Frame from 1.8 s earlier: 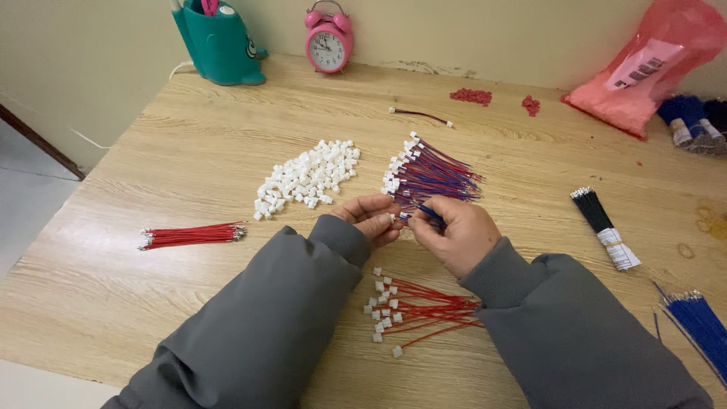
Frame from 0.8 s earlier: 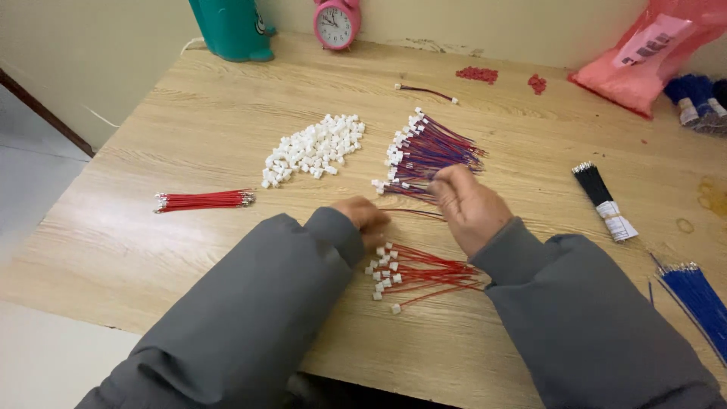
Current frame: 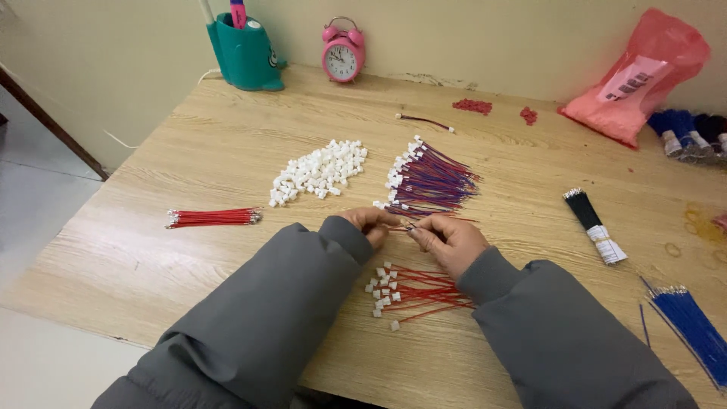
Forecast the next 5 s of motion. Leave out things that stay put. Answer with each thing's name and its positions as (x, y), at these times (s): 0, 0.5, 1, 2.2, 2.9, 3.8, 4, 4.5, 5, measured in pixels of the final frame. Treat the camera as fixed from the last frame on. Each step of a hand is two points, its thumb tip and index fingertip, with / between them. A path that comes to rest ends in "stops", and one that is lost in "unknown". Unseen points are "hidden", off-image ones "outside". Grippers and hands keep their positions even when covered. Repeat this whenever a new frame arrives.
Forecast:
small bunch of blue wires: (417, 227) (419, 230) (432, 222) (424, 229) (419, 230) (418, 222) (410, 227) (426, 206) (407, 230)
red wire with white connector: (399, 229) (391, 225) (398, 226) (397, 221) (398, 222) (393, 206) (393, 206) (393, 206) hidden
red wire with white connector: hidden hidden hidden hidden hidden (412, 264) (410, 263) (412, 251) (397, 232)
left hand: (382, 233)/(395, 223) (397, 230)/(397, 227) (394, 233)/(402, 227) (396, 234)/(397, 216) (397, 236)/(401, 221) (395, 272)/(396, 262) (396, 271)/(398, 263) (391, 242)/(394, 234) (396, 230)/(394, 224)
right hand: (416, 231)/(414, 238) (415, 233)/(413, 232) (418, 222)/(418, 220) (415, 229)/(420, 233) (412, 233)/(413, 236) (417, 226)/(416, 232) (412, 235)/(411, 238) (421, 212)/(421, 215) (403, 232)/(403, 235)

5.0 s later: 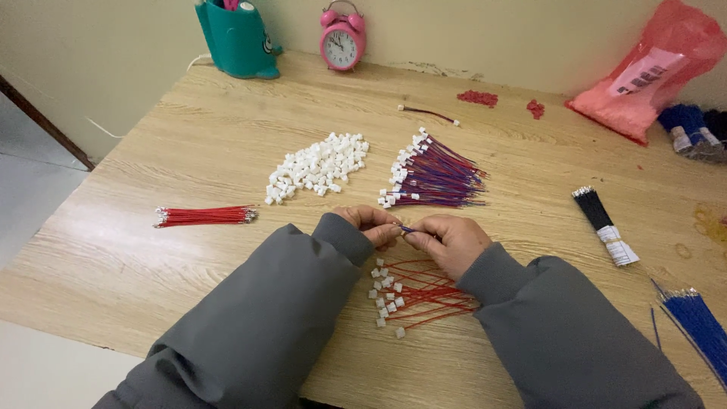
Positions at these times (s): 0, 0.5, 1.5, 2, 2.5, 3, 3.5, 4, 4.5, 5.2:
small bunch of blue wires: (412, 231) (427, 222) (432, 216) (432, 217) (429, 219) (422, 220) (409, 248) (420, 233) (431, 221) (429, 221)
red wire with white connector: (400, 231) (399, 228) (401, 224) (402, 224) (402, 224) (400, 225) (443, 198) stops
red wire with white connector: hidden hidden hidden hidden hidden hidden (402, 235) (406, 237) (417, 241) (413, 239)
left hand: (399, 229)/(397, 223) (392, 222)/(396, 217) (388, 223)/(388, 206) (390, 224)/(389, 208) (389, 224)/(387, 208) (392, 225)/(389, 212) (394, 222)/(386, 200) (389, 213)/(393, 207) (397, 226)/(398, 218) (397, 226)/(401, 221)
right hand: (408, 233)/(407, 235) (412, 227)/(410, 223) (418, 229)/(419, 226) (417, 228)/(418, 225) (412, 228)/(414, 228) (407, 226)/(410, 228) (407, 261)/(412, 253) (421, 243)/(427, 240) (425, 225)/(429, 229) (419, 223)/(421, 227)

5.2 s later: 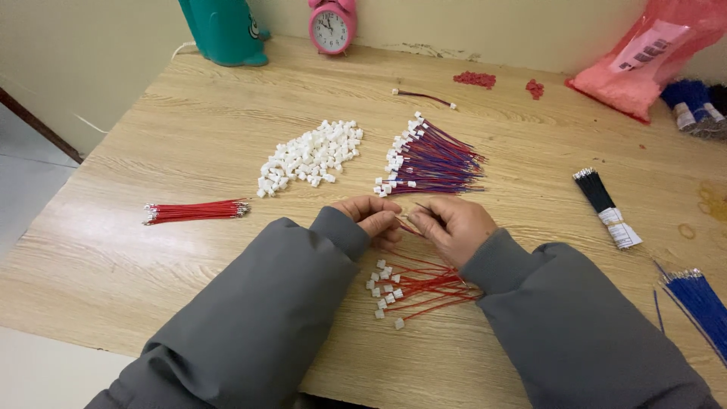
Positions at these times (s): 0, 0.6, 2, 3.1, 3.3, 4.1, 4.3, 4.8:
small bunch of blue wires: (426, 210) (443, 209) (426, 214) (420, 214) (426, 199) (412, 220) stops
red wire with white connector: (410, 229) (413, 230) (405, 226) (402, 220) (411, 206) stops
red wire with white connector: (413, 258) (413, 258) (413, 258) (413, 258) (413, 258) (399, 226) stops
left hand: (393, 216)/(397, 211) (389, 218)/(394, 212) (391, 216)/(394, 211) (395, 218)/(397, 211) (388, 210)/(384, 189) (386, 243)/(388, 230) (391, 231)/(391, 213) (385, 220)/(387, 209)
right hand: (416, 213)/(418, 217) (426, 212)/(428, 213) (414, 219)/(416, 220) (405, 219)/(411, 221) (420, 203)/(419, 201) (412, 223)/(415, 225) (406, 223)/(408, 223) (413, 220)/(413, 218)

